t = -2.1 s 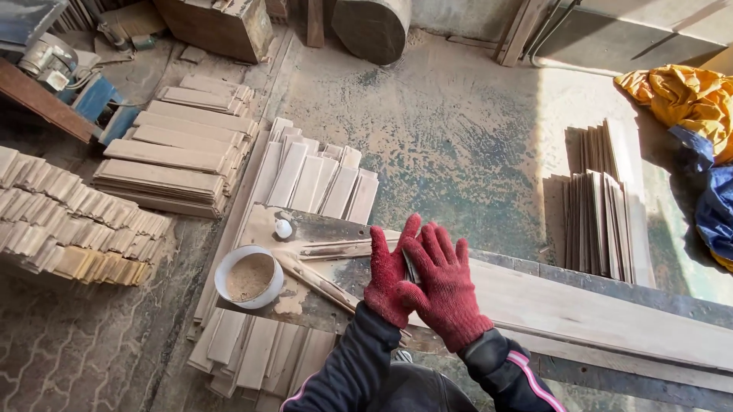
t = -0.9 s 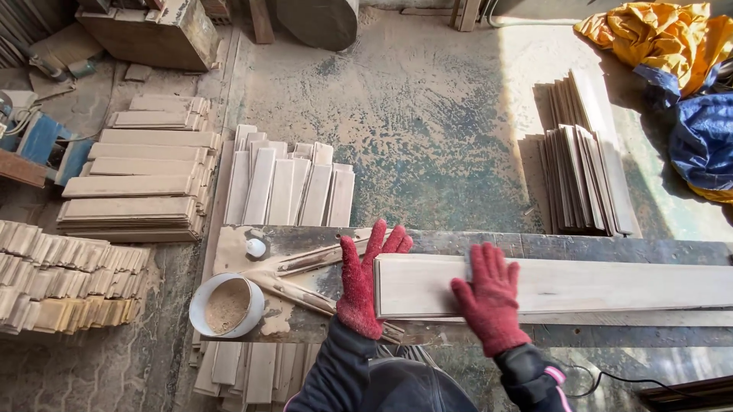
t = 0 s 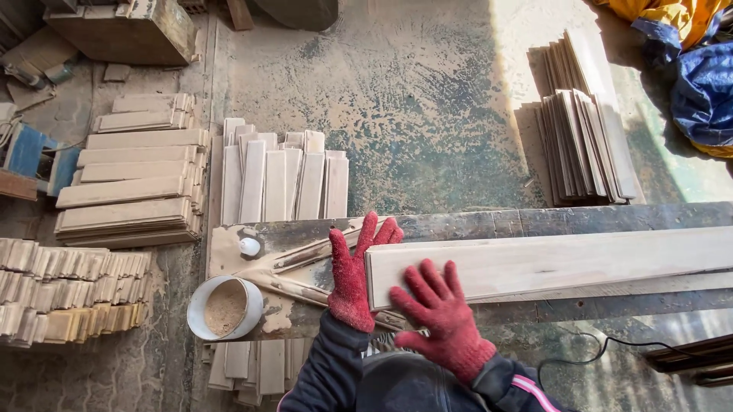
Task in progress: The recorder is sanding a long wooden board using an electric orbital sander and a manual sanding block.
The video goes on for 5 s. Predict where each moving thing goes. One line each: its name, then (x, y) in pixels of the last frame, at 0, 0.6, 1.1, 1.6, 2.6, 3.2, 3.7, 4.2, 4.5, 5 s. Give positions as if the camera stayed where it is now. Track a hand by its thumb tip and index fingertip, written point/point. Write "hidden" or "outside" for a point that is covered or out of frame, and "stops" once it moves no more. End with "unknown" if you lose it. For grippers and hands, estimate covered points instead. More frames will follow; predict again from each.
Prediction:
long pale wooden board: (555, 263) (555, 260) (571, 251) (557, 245) (558, 245) (582, 253) (595, 260) (586, 253) stops
small gray-blue sanding pad: hidden hidden hidden (516, 255) (377, 267) hidden hidden (569, 268) (460, 270) (440, 273)
left hand: (327, 234)/(375, 214) (325, 239)/(373, 217) (324, 239)/(368, 219) (312, 243)/(361, 221) (319, 254)/(364, 226) (354, 243)/(381, 225) (409, 259)/(396, 230) (396, 260)/(380, 227) (386, 250)/(376, 215) (391, 249)/(384, 214)
right hand: (394, 343)/(393, 288) (415, 329)/(409, 280) (462, 308)/(467, 271) (494, 276)/(504, 241) (346, 347)/(349, 279) (504, 263)/(522, 234) (483, 291)/(494, 251) (550, 281)/(561, 253) (426, 327)/(437, 271) (401, 343)/(411, 282)

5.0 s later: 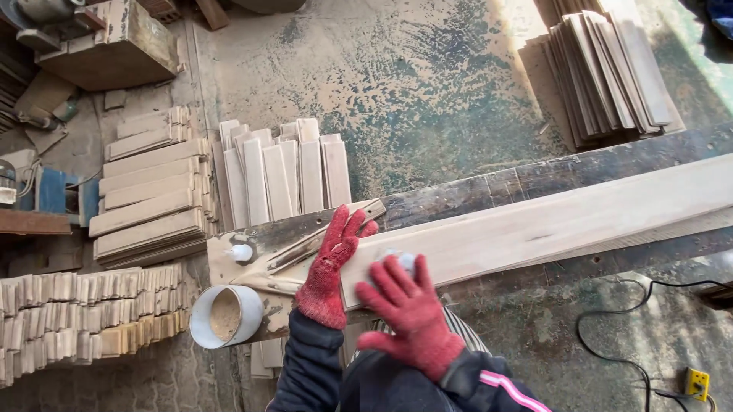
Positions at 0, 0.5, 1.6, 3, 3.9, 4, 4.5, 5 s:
long pale wooden board: (550, 223) (553, 229) (541, 236) (558, 240) (536, 227) (544, 217) (538, 221) (541, 229)
small gray-blue sanding pad: (397, 265) (390, 263) hidden (528, 272) (528, 254) (552, 238) (565, 236) (503, 241)
left hand: (352, 245)/(346, 209) (317, 226)/(350, 209) (295, 244)/(342, 224) (429, 315)/(406, 266) (389, 291)/(362, 274) (395, 298)/(366, 275) stops
right hand: (364, 340)/(367, 278) (366, 349)/(363, 283) (465, 268)/(488, 225) (498, 298)/(510, 273) (515, 270)/(527, 243) (533, 260)/(547, 235) (546, 256)/(552, 233) (501, 281)/(495, 230)

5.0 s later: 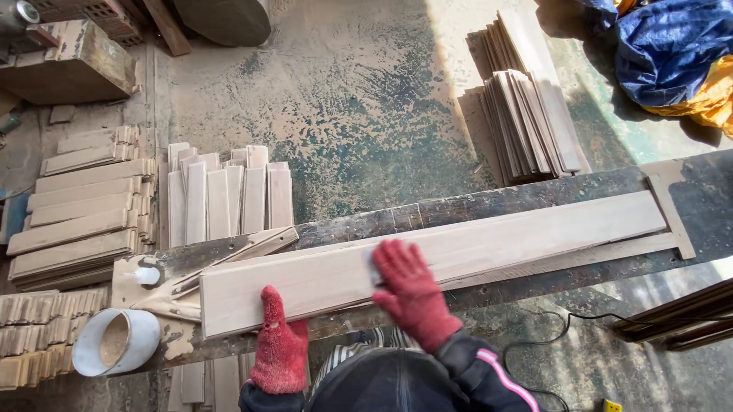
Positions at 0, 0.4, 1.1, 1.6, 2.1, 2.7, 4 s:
long pale wooden board: (444, 252) (442, 252) (441, 251) (443, 261) (434, 266) (437, 263) (433, 251)
small gray-blue sanding pad: (384, 262) (363, 257) (328, 258) (340, 270) (297, 291) (278, 299) (453, 258)
left hand: (297, 316)/(267, 289) (295, 316)/(269, 282) (299, 312)/(273, 278) (302, 311)/(277, 280) (283, 308)/(285, 282) (226, 313)/(290, 274) (293, 336)/(279, 309)
right hand: (377, 300)/(378, 251) (345, 295)/(357, 240) (324, 292)/(326, 244) (335, 307)/(338, 261) (293, 354)/(284, 297) (277, 361)/(267, 306) (421, 285)/(442, 248)

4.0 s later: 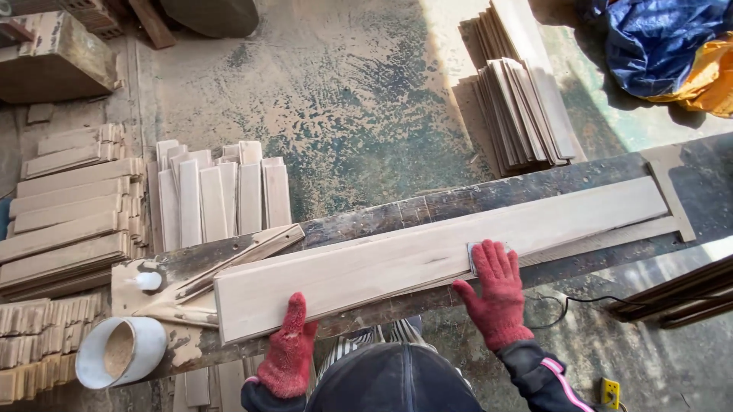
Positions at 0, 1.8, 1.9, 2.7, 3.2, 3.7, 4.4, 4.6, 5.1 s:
long pale wooden board: (452, 248) hidden (421, 269) (439, 268) (463, 265) (470, 270) (470, 270) (470, 278) (475, 270)
small gray-blue sanding pad: (479, 257) (424, 264) (458, 245) (515, 224) (397, 267) (358, 286) (348, 301) (491, 270) (493, 250)
right hand: (447, 284)/(467, 247) (419, 316)/(412, 257) (451, 279)/(446, 240) (503, 237)/(510, 216) (389, 311)/(388, 263) (344, 346)/(350, 288) (337, 365)/(332, 302) (476, 289)/(483, 253) (492, 274)/(486, 244)

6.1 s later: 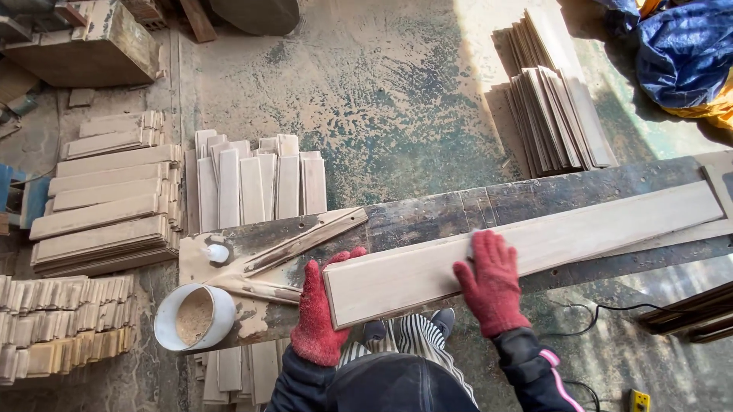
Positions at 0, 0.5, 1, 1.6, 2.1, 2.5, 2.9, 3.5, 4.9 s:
long pale wooden board: (536, 243) (541, 238) (537, 238) (534, 249) (527, 247) (521, 249) (522, 251) (526, 256) (524, 279)
small gray-blue sanding pad: (479, 243) (496, 251) (507, 265) (429, 276) (352, 287) (348, 291) (345, 271) (344, 303) (419, 298)
left hand: (308, 267)/(345, 261) (305, 261)/(346, 251) (305, 260)/(345, 251) (310, 266)/(353, 254) (297, 273)/(347, 255) (291, 273)/(347, 251) (293, 275)/(348, 249) (286, 277)/(351, 248) (297, 286)/(356, 269)
right hand: (446, 268)/(467, 231) (471, 269)/(487, 239) (470, 297)/(491, 262) (393, 325)/(412, 265) (327, 363)/(334, 292) (319, 355)/(331, 282) (314, 339)/(327, 272) (311, 386)/(323, 303) (412, 362)/(399, 308)

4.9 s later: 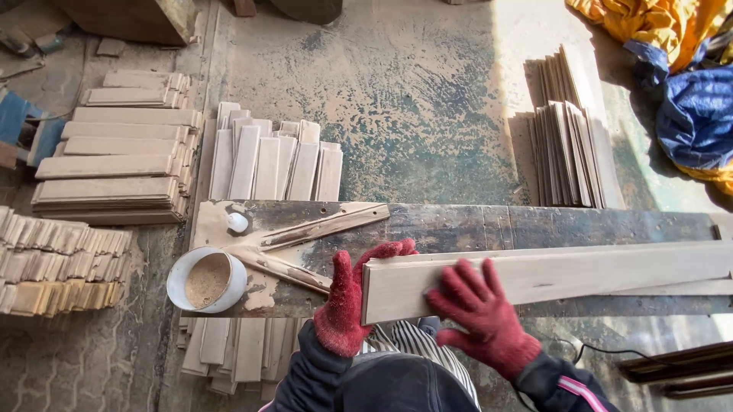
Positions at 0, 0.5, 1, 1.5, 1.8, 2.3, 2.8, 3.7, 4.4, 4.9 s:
long pale wooden board: (561, 275) (562, 288) (571, 278) (569, 283) (567, 282) (564, 293) (559, 290) (566, 295) (562, 286) (573, 266)
small gray-blue sanding pad: (444, 286) (449, 292) (452, 302) (399, 309) (469, 293) (460, 302) (384, 319) (435, 308) hidden hidden
left hand: (332, 257)/(390, 250) (323, 263)/(386, 246) (330, 274)/(393, 252) (326, 275)/(394, 249) (327, 270)/(392, 248) (327, 275)/(396, 255) (324, 279)/(388, 259) (324, 275)/(394, 251) (328, 270)/(396, 250) (334, 258)/(400, 243)
right hand: (431, 347)/(424, 293) (461, 346)/(440, 302) (478, 346)/(445, 310) (438, 357)/(399, 318) (498, 342)/(461, 308) (481, 354)/(449, 319) (430, 367)/(387, 343) (452, 369)/(421, 333) (415, 359)/(397, 301) (431, 331)/(436, 275)

